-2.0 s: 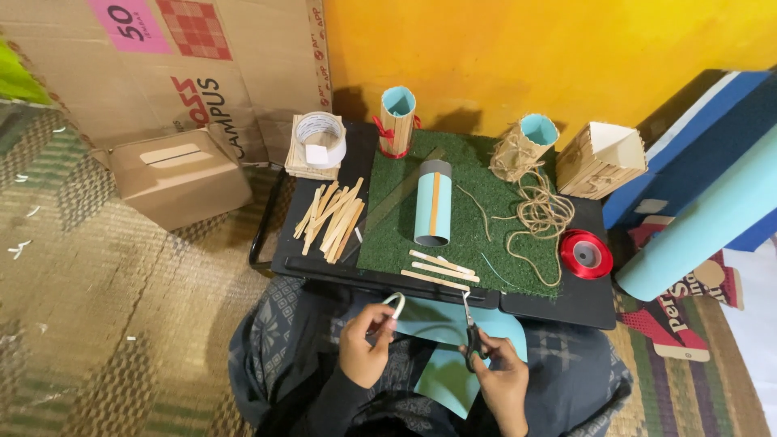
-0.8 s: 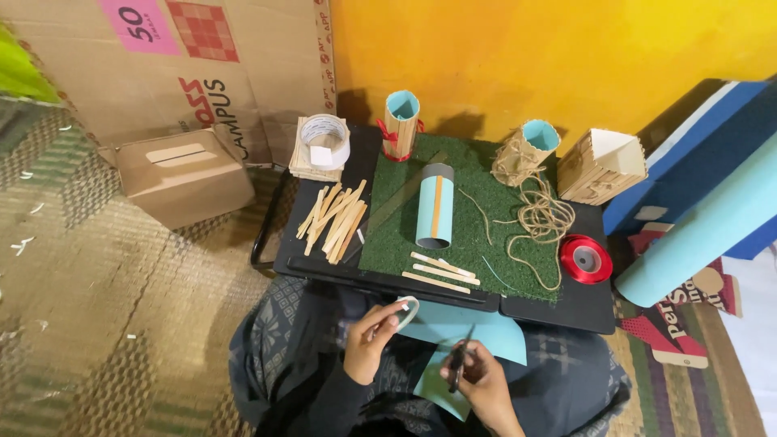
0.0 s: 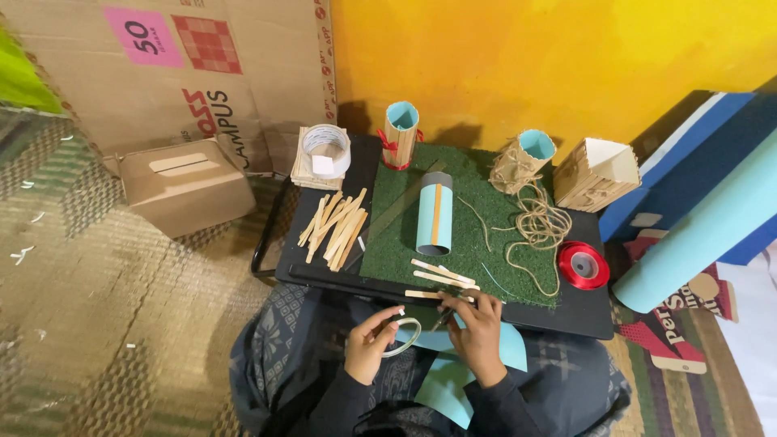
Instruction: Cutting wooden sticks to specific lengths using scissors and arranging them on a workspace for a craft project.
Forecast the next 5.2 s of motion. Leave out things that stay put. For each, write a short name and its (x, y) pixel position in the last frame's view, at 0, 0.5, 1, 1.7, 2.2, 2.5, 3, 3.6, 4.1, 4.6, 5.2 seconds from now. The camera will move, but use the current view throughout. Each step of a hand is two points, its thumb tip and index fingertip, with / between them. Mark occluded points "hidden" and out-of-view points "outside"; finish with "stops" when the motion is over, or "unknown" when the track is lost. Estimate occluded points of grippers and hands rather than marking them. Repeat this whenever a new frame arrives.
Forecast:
black-handled scissors: (447, 314) (450, 321) (448, 319) (433, 273) (425, 270) (424, 268) (418, 267) (429, 266) (421, 267) (502, 281) (503, 291)
thin white tape roll: (401, 336) (419, 343) (419, 344) hidden hidden hidden hidden hidden hidden hidden hidden
wooden craft stick: (437, 296) (437, 295) (437, 295) (422, 293) (419, 291) (417, 289) (420, 289) (423, 289) (424, 290) (447, 292) (446, 293)
left hand: (396, 327)/(402, 310) (412, 336)/(424, 315) (410, 335)/(422, 318) (401, 304)/(405, 290) (404, 295)/(407, 290) (405, 295)/(405, 292) (408, 297)/(409, 298) (408, 296)/(409, 297) (409, 296)/(408, 297) (407, 297)/(409, 290) (405, 300)/(410, 286)
right hand: (448, 317)/(441, 297) (428, 330)/(446, 315) (425, 326)/(441, 311) (428, 288)/(436, 269) (425, 285)/(429, 269) (424, 284)/(428, 270) (421, 288)/(427, 269) (435, 287)/(441, 271) (432, 289)/(434, 269) (485, 293)/(504, 280) (482, 302)/(497, 287)

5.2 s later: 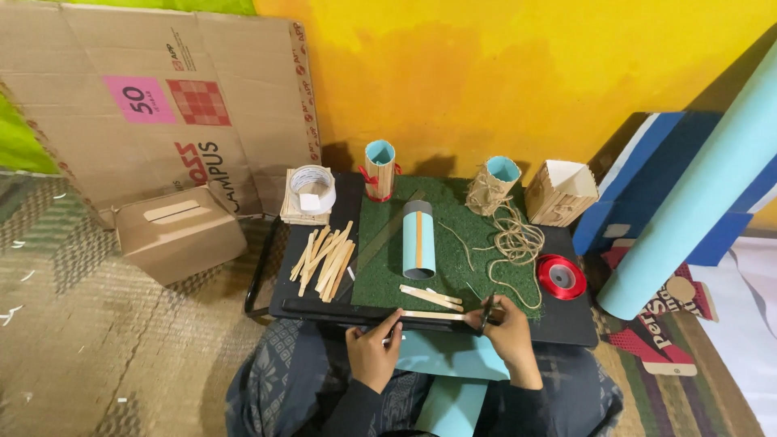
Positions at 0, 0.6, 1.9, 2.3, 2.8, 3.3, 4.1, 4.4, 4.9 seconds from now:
black-handled scissors: (488, 310) (521, 295) (468, 280) (480, 301) (470, 289) (481, 330) (463, 367) (464, 378) (460, 383)
thin white tape roll: hidden hidden hidden hidden hidden (438, 345) (423, 373) (426, 389) (425, 396)
wooden craft stick: (433, 316) (466, 289) (429, 288) stops
wooden craft stick: hidden hidden hidden hidden hidden hidden hidden (333, 269) (394, 280)
left hand: (396, 327)/(399, 313) (423, 323)/(415, 300) (420, 324)/(409, 290) (419, 336)/(421, 306) (435, 333)/(438, 300) (433, 327)/(435, 286) (326, 287)/(321, 275) (321, 284)/(322, 279) (375, 301)/(374, 294)
right hand: (469, 322)/(482, 307) (503, 303)/(515, 291) (469, 298)/(474, 278) (468, 298)/(482, 296) (462, 304)/(474, 289) (457, 339)/(464, 329) (437, 397)/(448, 379) (440, 408)/(449, 390) (439, 415)/(448, 396)

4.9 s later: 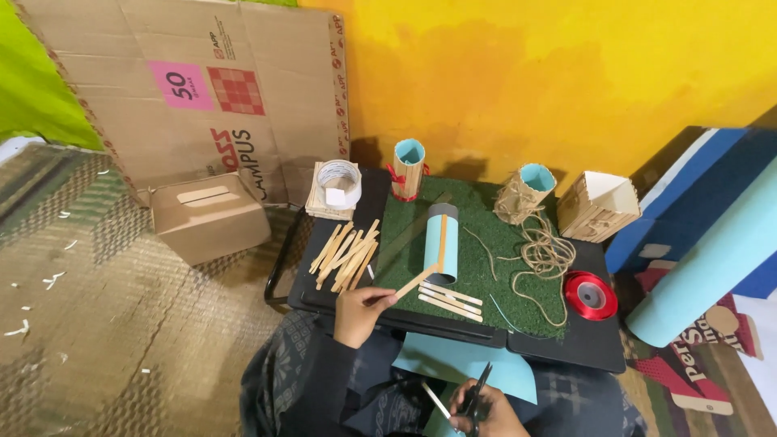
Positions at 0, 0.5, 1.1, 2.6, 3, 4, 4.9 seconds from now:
black-handled scissors: (475, 393) (473, 395) (471, 397) (506, 370) (511, 378) (496, 400) (472, 377)
thin white tape roll: (437, 402) (436, 404) (435, 406) (450, 389) (441, 354) (436, 354) (435, 354)
wooden craft stick: (415, 282) (448, 324) stops
left hand: (395, 301)/(394, 293) (419, 321)/(424, 318) (422, 317)/(426, 313) (439, 379)/(437, 394) (439, 375)/(446, 376) (448, 377)/(448, 373) (432, 362)/(435, 363)
right hand: (450, 424)/(461, 406) (449, 425)/(458, 406) (447, 428)/(457, 410) (472, 396)/(486, 375) (470, 374)/(491, 365) (460, 386)/(485, 382) (449, 389)/(476, 359)

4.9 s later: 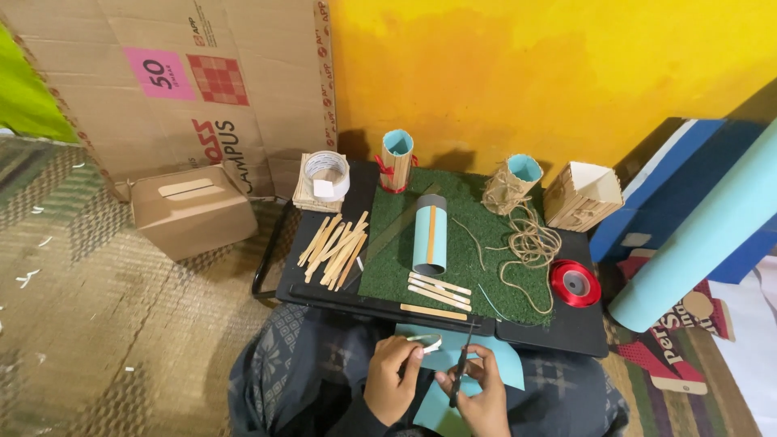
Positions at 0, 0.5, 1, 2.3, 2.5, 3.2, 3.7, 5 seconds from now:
black-handled scissors: (460, 367) (438, 373) (435, 376) (439, 381) (438, 381) (470, 372) (465, 351) (425, 286)
thin white tape roll: (424, 345) (412, 332) (407, 332) (379, 331) (382, 331) (365, 326) (384, 341) (367, 301)
wooden craft stick: (433, 312) (433, 312) (433, 312) (433, 312) (433, 312) (433, 312) (433, 312) (412, 307)
left hand: (421, 353)/(424, 354) (419, 351)/(420, 348) (416, 351)/(418, 351) (413, 357)/(388, 325) (411, 357)/(389, 325) (395, 340)/(373, 322) (416, 359)/(395, 345) (393, 312)/(385, 299)
right hand: (438, 379)/(465, 349) (420, 400)/(443, 375) (423, 403)/(443, 383) (447, 401)/(446, 375) (453, 406)/(446, 379) (439, 390)/(451, 377) (433, 360)/(450, 351) (408, 306)/(421, 294)

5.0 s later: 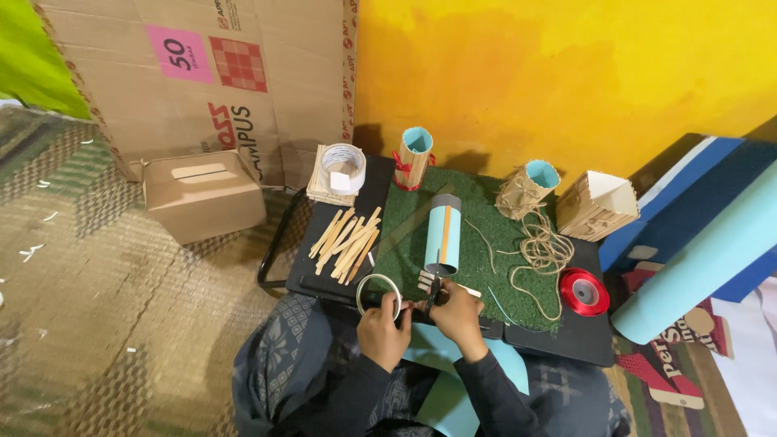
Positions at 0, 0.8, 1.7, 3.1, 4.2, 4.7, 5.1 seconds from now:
black-handled scissors: (436, 285) (424, 282) (429, 282) (454, 356) (498, 372) (449, 373) (446, 379)
thin white tape roll: (379, 297) (370, 295) (368, 294) (414, 333) stops
wooden craft stick: (424, 306) hidden (423, 306) (452, 311) stops
left hand: (404, 310)/(397, 296) (411, 306)/(396, 288) (411, 307)/(395, 287) (419, 361)/(434, 339) (426, 354)/(422, 371) stops
right hand: (418, 305)/(431, 294) (421, 305)/(432, 291) (438, 302)/(441, 287) (425, 351)/(442, 342) (462, 362)/(482, 349) (432, 403)/(443, 354) (432, 409)/(442, 365)

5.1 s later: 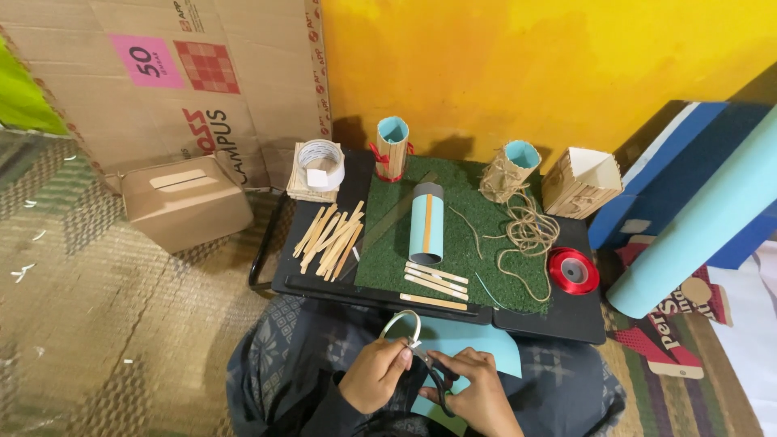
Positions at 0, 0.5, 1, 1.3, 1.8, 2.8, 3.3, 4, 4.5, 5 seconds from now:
black-handled scissors: (433, 370) (436, 374) (470, 352) (440, 371) (435, 379) (488, 351) (504, 324) (475, 286) stops
thin white tape roll: (401, 330) (401, 333) (382, 316) (372, 320) (376, 322) (407, 339) (389, 323) (420, 301) stops
left hand: (409, 352)/(407, 366) (408, 353)/(410, 362) (390, 340)/(392, 351) (401, 347)/(384, 340) (401, 352)/(381, 343) (434, 368)/(415, 365) (416, 344)/(414, 334) (440, 316)/(439, 296) stops
right hand: (421, 401)/(429, 357) (423, 402)/(429, 365) (455, 369)/(468, 345) (437, 385)/(438, 360) (436, 405)/(434, 366) (454, 360)/(467, 348) (477, 331)/(486, 318) (465, 303)/(469, 292) stops

